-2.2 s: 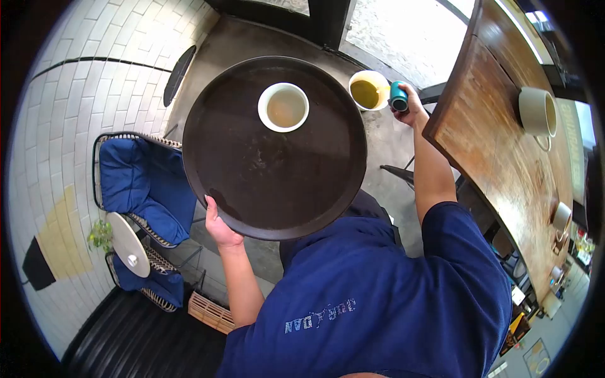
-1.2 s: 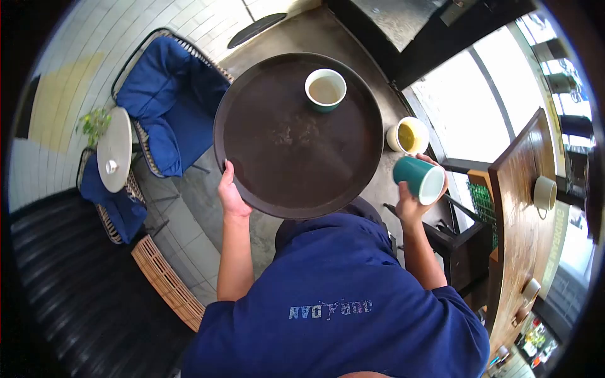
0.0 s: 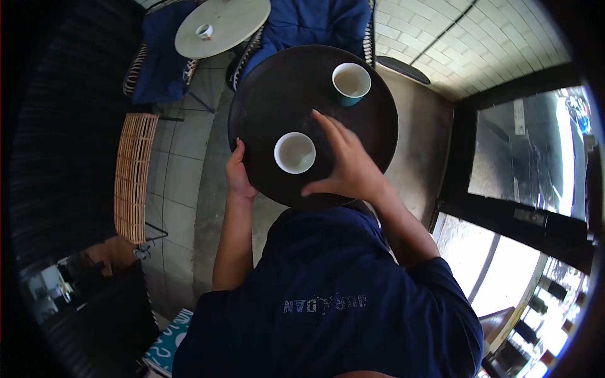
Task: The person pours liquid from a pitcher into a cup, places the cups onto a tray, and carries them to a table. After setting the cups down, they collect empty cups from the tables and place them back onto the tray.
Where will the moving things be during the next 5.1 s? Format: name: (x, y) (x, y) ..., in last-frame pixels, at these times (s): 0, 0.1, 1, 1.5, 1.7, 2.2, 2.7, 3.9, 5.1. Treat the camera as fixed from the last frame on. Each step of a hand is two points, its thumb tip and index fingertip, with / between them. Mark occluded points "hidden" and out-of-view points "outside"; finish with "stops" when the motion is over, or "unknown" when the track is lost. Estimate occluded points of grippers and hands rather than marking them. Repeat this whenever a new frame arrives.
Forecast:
round dark brown tray: (313, 126) (303, 117) (187, 95) (168, 70) (167, 48) (185, 22) (193, 20) (238, 47) (252, 240)
teal cup with white inside: (351, 83) (335, 70) (201, 52) (187, 32) (190, 13) outside outside (275, 48) (252, 293)
teal cup with white inside: (295, 153) (287, 145) (181, 125) (159, 99) (156, 73) (167, 41) (181, 33) (216, 56) (244, 214)
white mug with brown figurine handle: (204, 31) (204, 31) (204, 31) hidden hidden hidden hidden (205, 33) (300, 137)
left hand: (239, 137)/(260, 126) (229, 135)/(248, 123) (146, 131)/(159, 120) unknown
right hand: (308, 180)/(321, 115) (347, 133)/(362, 90) (234, 47)/(235, 55) (204, 29)/(204, 35) (213, 13)/(212, 19) (229, 0)/(232, 5) (233, 18)/(242, 22) (245, 65)/(260, 75) (218, 292)/(227, 287)

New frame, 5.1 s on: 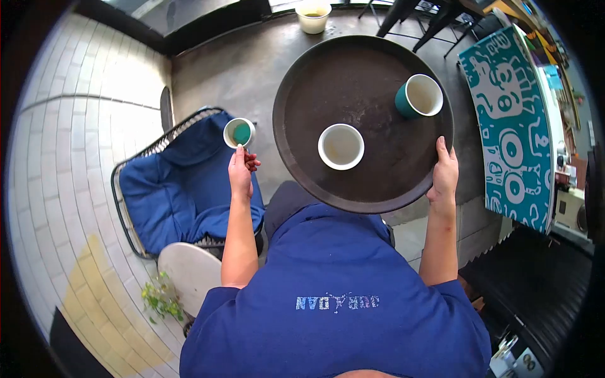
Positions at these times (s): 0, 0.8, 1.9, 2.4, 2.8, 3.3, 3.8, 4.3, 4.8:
round dark brown tray: (363, 124) (405, 48) (415, 16) (416, 14) (422, 22) (437, 46) (438, 48) (448, 38) (457, 29)
teal cup with white inside: (419, 96) (457, 50) (459, 17) (460, 14) (465, 25) (481, 55) (481, 59) (490, 46) (497, 35)
teal cup with white inside: (340, 146) (392, 28) outside outside outside (424, 20) (427, 18) (441, 8) outside
white mug with brown figurine handle: (239, 133) (306, 1) outside outside outside outside (466, 10) (469, 7) (471, 1)
left hand: (238, 145)/(248, 152) (300, 6)/(301, 16) outside outside outside outside (456, 4)/(443, 4) outside/(450, 3) outside
right hand: (442, 135)/(432, 131) (463, 72)/(458, 75) (455, 22)/(452, 29) (454, 18)/(451, 26) (463, 33)/(459, 41) (479, 70)/(474, 75) (479, 77)/(474, 81) unknown

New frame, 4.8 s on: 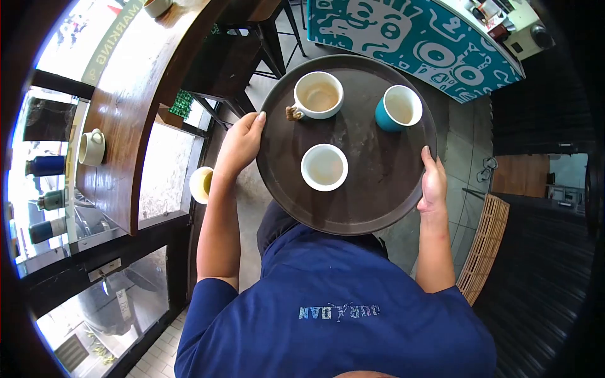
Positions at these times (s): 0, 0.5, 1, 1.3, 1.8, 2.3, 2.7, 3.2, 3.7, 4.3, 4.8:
round dark brown tray: (347, 145) (271, 73) (208, 50) (190, 49) (179, 62) (171, 66) (164, 68) (158, 64) stops
teal cup with white inside: (399, 108) (313, 3) outside outside (170, 16) (166, 19) (159, 21) stops
teal cup with white inside: (324, 167) (237, 85) (179, 54) (164, 58) (153, 75) (144, 76) (137, 75) (132, 75) stops
white mug with brown figurine handle: (319, 95) (221, 30) (159, 36) (143, 52) (135, 66) (131, 65) (125, 65) stops
left hand: (260, 111)/(259, 118) (184, 77)/(184, 90) (137, 88)/(142, 94) (130, 100)/(132, 111) (122, 110)/(124, 120) (117, 109)/(112, 113) (125, 123)/(118, 127) (121, 124)/(115, 126) (113, 124)/(113, 133) (135, 105)/(133, 115) (178, 171)/(177, 177)
right hand: (427, 144)/(416, 138) (375, 35)/(366, 38) outside outside (214, 2)/(215, 13) (214, 7)/(214, 13) (206, 8)/(207, 11) outside outside outside outside

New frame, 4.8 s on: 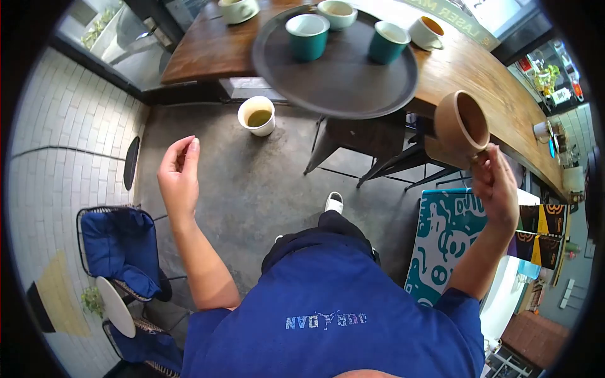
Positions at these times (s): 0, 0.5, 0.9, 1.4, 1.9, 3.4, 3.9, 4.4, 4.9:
brown ceramic mug: (461, 123) (226, 182) (221, 118) (232, 92) (234, 83) (363, 67) (355, 69) (357, 72) (359, 77)
left hand: (195, 140)/(194, 136) (153, 235)/(154, 231) (155, 226)/(156, 223) (160, 195)/(161, 193) (158, 201)/(158, 200) (261, 89)/(265, 88) (272, 78)/(262, 91) (262, 47)/(247, 67) (294, 14)/(289, 11)
right hand: (492, 146)/(479, 153) (243, 180)/(244, 192) (228, 111)/(230, 124) (241, 88)/(237, 91) (239, 84)/(238, 88) (382, 77)/(373, 95) (365, 80)/(362, 95) (398, 106)/(412, 107) (389, 102)/(397, 97)

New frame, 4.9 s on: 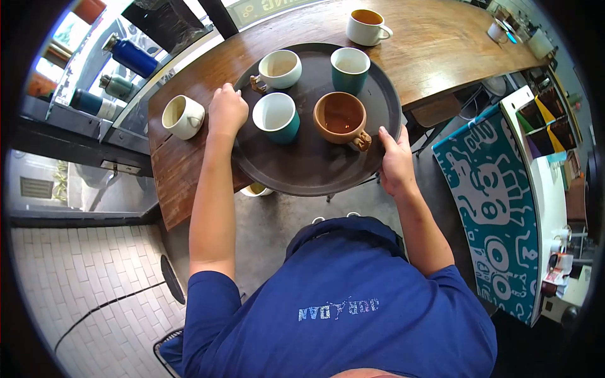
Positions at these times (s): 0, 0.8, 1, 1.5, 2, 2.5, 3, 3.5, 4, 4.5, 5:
round dark brown tray: (315, 119) (361, 161) (413, 203) (476, 322) (484, 354) (496, 366) (502, 372) (521, 360) (536, 343) (551, 326) (560, 303)
teal cup with white inside: (350, 70) (424, 120) (477, 181) (505, 321) (491, 369) outside outside (525, 366) (541, 346) (559, 322) (566, 300)
teal cup with white inside: (276, 117) (329, 168) (386, 224) (469, 335) (488, 356) (503, 363) (507, 372) (524, 361) (538, 346) (552, 332) (560, 309)
white mug with brown figurine handle: (280, 70) (340, 93) (414, 140) (507, 304) (510, 349) (516, 364) (519, 369) (535, 355) (548, 335) (561, 319) (568, 295)
brown ceramic mug: (340, 117) (400, 182) (436, 235) (466, 336) (468, 367) outside outside (513, 369) (529, 352) (548, 331) (557, 310)
left hand: (237, 90)/(230, 89) (280, 105)/(275, 104) (343, 131)/(338, 127) (484, 268)/(482, 262) (510, 320)/(511, 315) (520, 342)/(523, 336) (522, 350)/(524, 345) (536, 339)/(537, 336) (547, 322)/(548, 318) (558, 312)/(557, 309) (564, 290)/(563, 288)
right hand: (382, 128)/(383, 115) (438, 195)/(445, 174) (470, 250)/(480, 230) (477, 357)/(486, 349) outside outside outside outside/(513, 377) (531, 359)/(532, 357) (550, 336)/(552, 332) (560, 312)/(562, 309)

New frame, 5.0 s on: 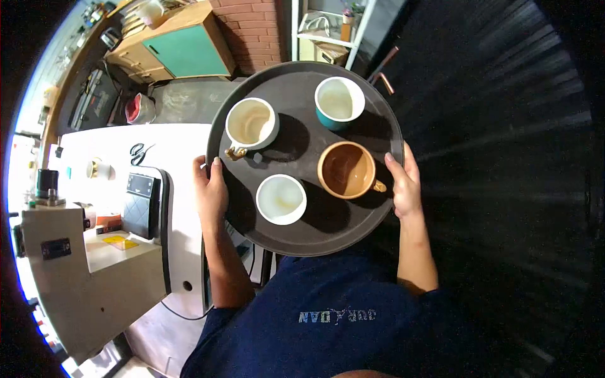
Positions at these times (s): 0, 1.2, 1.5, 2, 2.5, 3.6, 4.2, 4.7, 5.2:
round dark brown tray: (305, 159) (240, 28) (194, 38) (151, 52) (115, 72) (91, 139) (92, 141) (89, 148) (87, 153)
teal cup with white inside: (338, 103) outside (189, 1) (137, 31) (98, 64) (76, 146) (77, 152) (74, 157) (72, 163)
teal cup with white inside: (281, 199) (240, 49) (206, 50) (157, 59) (121, 73) (100, 127) (100, 130) (95, 139) (92, 148)
white mug with brown figurine handle: (252, 124) (202, 23) (161, 41) (122, 68) (94, 93) (86, 157) (88, 157) (86, 165) (83, 172)
brown ceramic mug: (346, 170) (270, 16) (220, 15) (164, 32) (120, 54) (88, 126) (87, 132) (83, 139) (81, 145)
left hand: (215, 156)/(212, 156) (182, 53)/(180, 56) (148, 70)/(147, 75) (122, 91)/(122, 97) (100, 109)/(101, 113) (99, 156)/(101, 160) (102, 153)/(104, 158) (97, 160)/(99, 163) (92, 170)/(93, 176)
right hand: (389, 151)/(387, 133) outside (233, 1)/(229, 0) (168, 16)/(163, 18) (119, 44)/(115, 48) (82, 125)/(80, 132) (79, 133)/(77, 140) (79, 139)/(76, 145) (78, 145)/(76, 150)

